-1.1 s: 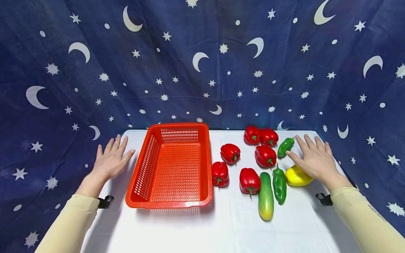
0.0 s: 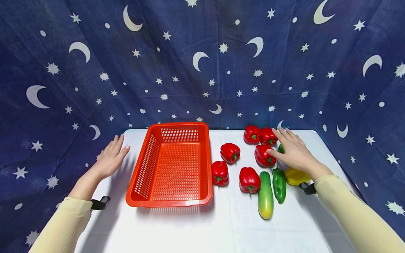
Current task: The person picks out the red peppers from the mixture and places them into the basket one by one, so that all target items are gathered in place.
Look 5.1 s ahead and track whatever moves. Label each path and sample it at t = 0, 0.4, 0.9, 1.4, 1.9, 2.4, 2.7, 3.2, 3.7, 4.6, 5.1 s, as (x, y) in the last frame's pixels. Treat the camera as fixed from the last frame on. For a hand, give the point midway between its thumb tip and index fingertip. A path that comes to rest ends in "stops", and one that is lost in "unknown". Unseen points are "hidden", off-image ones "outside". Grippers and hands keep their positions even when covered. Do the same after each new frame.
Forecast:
left hand: (125, 142) (129, 143) (138, 157) (137, 169) (135, 172) stops
right hand: (273, 141) (259, 139) (245, 142) (237, 145) (234, 145) (232, 145) (231, 147) (233, 152) (235, 154) (234, 155) (235, 146)

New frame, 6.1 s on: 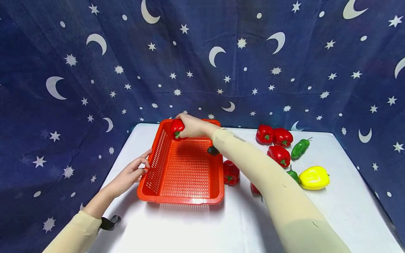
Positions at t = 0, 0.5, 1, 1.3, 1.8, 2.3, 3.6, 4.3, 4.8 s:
red bell pepper: (178, 129) (175, 140) stops
red bell pepper: (256, 188) (256, 188) (256, 188) (256, 188) (256, 188) (256, 188) (263, 182) stops
right hand: (179, 127) (177, 142) (179, 140) (179, 141) (188, 128) (223, 134) (262, 181) stops

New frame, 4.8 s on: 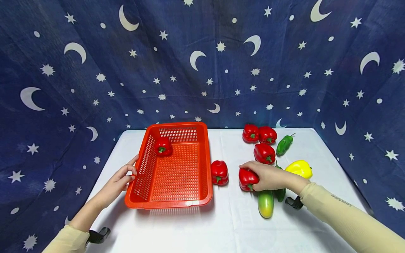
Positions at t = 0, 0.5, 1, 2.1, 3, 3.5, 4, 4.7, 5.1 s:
red bell pepper: (249, 179) (246, 157) (216, 132) (176, 144) (178, 146) stops
right hand: (249, 178) (246, 157) (214, 130) (175, 141) (180, 144) (181, 134) (210, 128) (259, 147) (268, 151)

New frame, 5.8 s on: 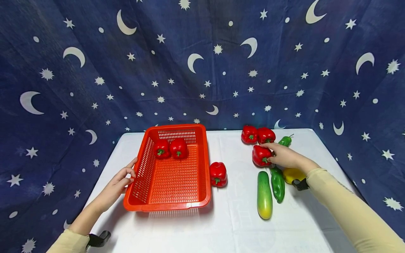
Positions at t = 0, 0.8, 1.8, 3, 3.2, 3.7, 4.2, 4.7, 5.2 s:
red bell pepper: (262, 156) (256, 158) (254, 158) (198, 138) (176, 142) (156, 165) (159, 169) stops
right hand: (266, 152) (259, 156) (257, 157) (199, 136) (176, 141) (157, 164) (160, 166) (160, 164) (179, 142)

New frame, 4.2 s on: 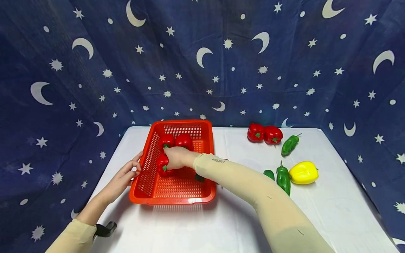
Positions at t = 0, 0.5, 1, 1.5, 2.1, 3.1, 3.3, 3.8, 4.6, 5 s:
red bell pepper: (226, 171) (226, 171) (226, 171) (226, 171) (224, 172) (222, 170) (224, 167) (225, 143) (185, 160) (186, 164)
right hand: (165, 161) (165, 158) (185, 138) (220, 140) (225, 167) (222, 167) (224, 164) (225, 141) (184, 158) (186, 165)

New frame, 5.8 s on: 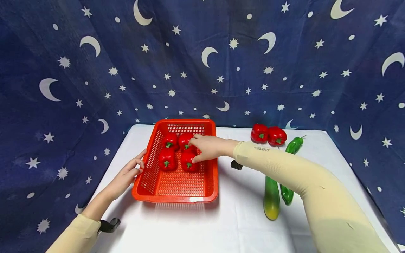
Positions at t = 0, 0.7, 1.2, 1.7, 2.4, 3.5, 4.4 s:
red bell pepper: (277, 136) (277, 136) (275, 136) (274, 140) (274, 142) (212, 140) (169, 180)
right hand: (193, 154) (260, 124) (278, 133) (278, 138) (275, 141) (213, 137) (173, 183)

